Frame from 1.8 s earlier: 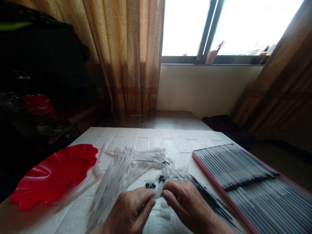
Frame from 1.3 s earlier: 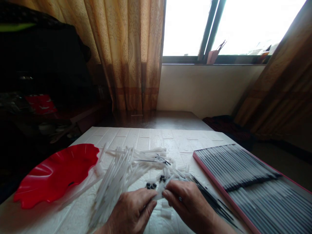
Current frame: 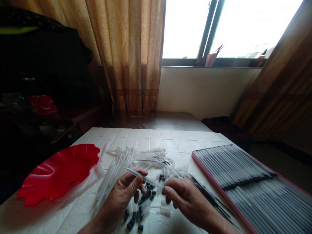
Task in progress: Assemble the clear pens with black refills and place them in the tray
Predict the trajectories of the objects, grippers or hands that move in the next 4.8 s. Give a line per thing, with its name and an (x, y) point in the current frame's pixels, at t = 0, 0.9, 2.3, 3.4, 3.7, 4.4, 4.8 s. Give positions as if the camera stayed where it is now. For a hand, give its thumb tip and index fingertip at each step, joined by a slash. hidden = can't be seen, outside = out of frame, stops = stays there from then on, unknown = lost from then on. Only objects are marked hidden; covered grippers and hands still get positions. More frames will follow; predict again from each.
clear pen with black refill: (145, 179) (147, 183) (154, 194) (162, 183) (242, 182) (267, 211) (265, 212)
clear pen cap: hidden (165, 192) (159, 192) (170, 166) (238, 154) (246, 189) hidden
left hand: (140, 175)/(144, 175) (151, 183)/(154, 189) (150, 200)/(153, 207) (157, 200)/(162, 189) (158, 203)/(161, 189) stops
right hand: (164, 186)/(168, 201) (167, 193)/(166, 200) (157, 191)/(156, 198) (165, 170)/(165, 175) (234, 161)/(228, 162) (256, 197)/(247, 191) (256, 200)/(244, 191)

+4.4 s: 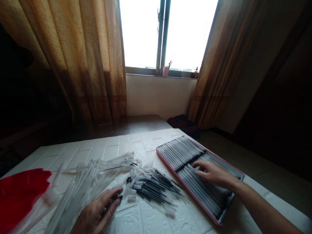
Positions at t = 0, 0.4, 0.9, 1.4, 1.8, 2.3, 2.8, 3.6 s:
left hand: (120, 204)/(124, 191) (119, 205)/(124, 191) (120, 205)/(125, 193) (120, 205)/(125, 193) (120, 206)/(124, 193) (108, 196)/(114, 184) (87, 177)/(92, 172) (97, 190)/(97, 193)
right hand: (195, 171)/(191, 169) (195, 173)/(190, 170) (196, 172)/(191, 169) (196, 174)/(191, 172) (197, 172)/(192, 172) (197, 170)/(193, 169) (144, 178)/(144, 186) (145, 165)/(142, 164)

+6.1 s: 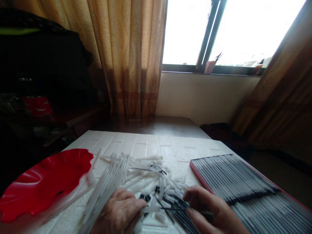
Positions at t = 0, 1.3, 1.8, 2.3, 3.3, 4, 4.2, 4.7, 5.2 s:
clear pen barrel: (145, 210) (142, 198) (143, 199) (144, 201) (146, 203) (147, 200) (146, 200) (147, 206) (147, 200)
left hand: (138, 212)/(146, 208) (136, 203)/(140, 201) (136, 206)/(140, 202) (137, 208)/(141, 204) (140, 208)/(149, 205) (140, 207)/(147, 203) (139, 207)/(146, 202) (140, 211)/(149, 208) (137, 207)/(145, 204)
right hand: (186, 207)/(182, 205) (157, 188)/(157, 195) (155, 195)/(152, 192) (152, 199)/(154, 198) (153, 200)/(156, 206) (156, 192)/(164, 210) (156, 196)/(158, 206) (155, 197)/(169, 215) (159, 200)/(158, 201)

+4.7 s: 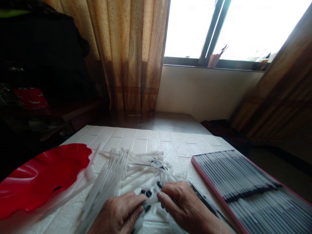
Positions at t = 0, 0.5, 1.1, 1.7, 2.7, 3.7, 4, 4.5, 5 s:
clear pen barrel: (149, 202) (148, 196) (150, 201) (149, 202) (149, 199) (150, 186) (136, 188) (132, 185) (141, 198)
left hand: (142, 207)/(150, 204) (138, 203)/(147, 200) (141, 208)/(150, 204) (143, 206)/(150, 203) (140, 205)/(149, 203) (135, 195)/(138, 187) (128, 190)/(135, 184) (131, 187)/(134, 192) (142, 202)/(144, 209)
right hand: (157, 193)/(172, 211) (161, 196)/(160, 197) (157, 190)/(167, 206) (157, 192)/(172, 210) (158, 192)/(168, 205) (171, 175)/(178, 193) (159, 196)/(165, 211) (165, 210)/(166, 216) (165, 212)/(161, 210)

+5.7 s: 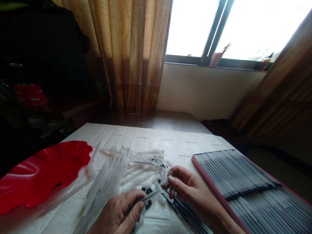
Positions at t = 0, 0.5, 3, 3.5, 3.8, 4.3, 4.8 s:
clear pen barrel: (145, 198) (148, 196) (231, 190) (283, 223) (279, 228) hidden hidden
clear pen cap: (165, 181) (160, 189) (233, 159) (258, 194) hidden hidden hidden
right hand: (167, 175)/(168, 181) (158, 189)/(160, 189) (232, 166)/(220, 151) (260, 199)/(243, 182) (258, 205)/(240, 188) (257, 203)/(241, 189) (196, 187)/(186, 182)

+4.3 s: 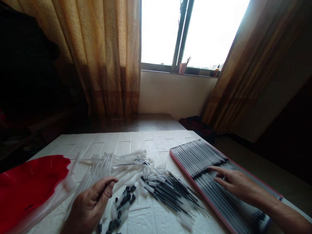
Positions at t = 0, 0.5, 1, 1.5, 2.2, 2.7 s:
pile of clear pen barrels: (95, 177) (95, 177) (89, 195) (89, 192) (99, 193) (100, 196)
left hand: (113, 187)/(115, 182) (85, 168)/(89, 163) (95, 175)/(94, 165) (93, 179)/(93, 169) (94, 171)/(90, 165) (96, 172)/(94, 165)
right hand: (213, 176)/(205, 170) (170, 175)/(164, 173) (110, 161)/(111, 153) (94, 165)/(95, 160) (127, 155)/(128, 149) (131, 163)/(131, 161)

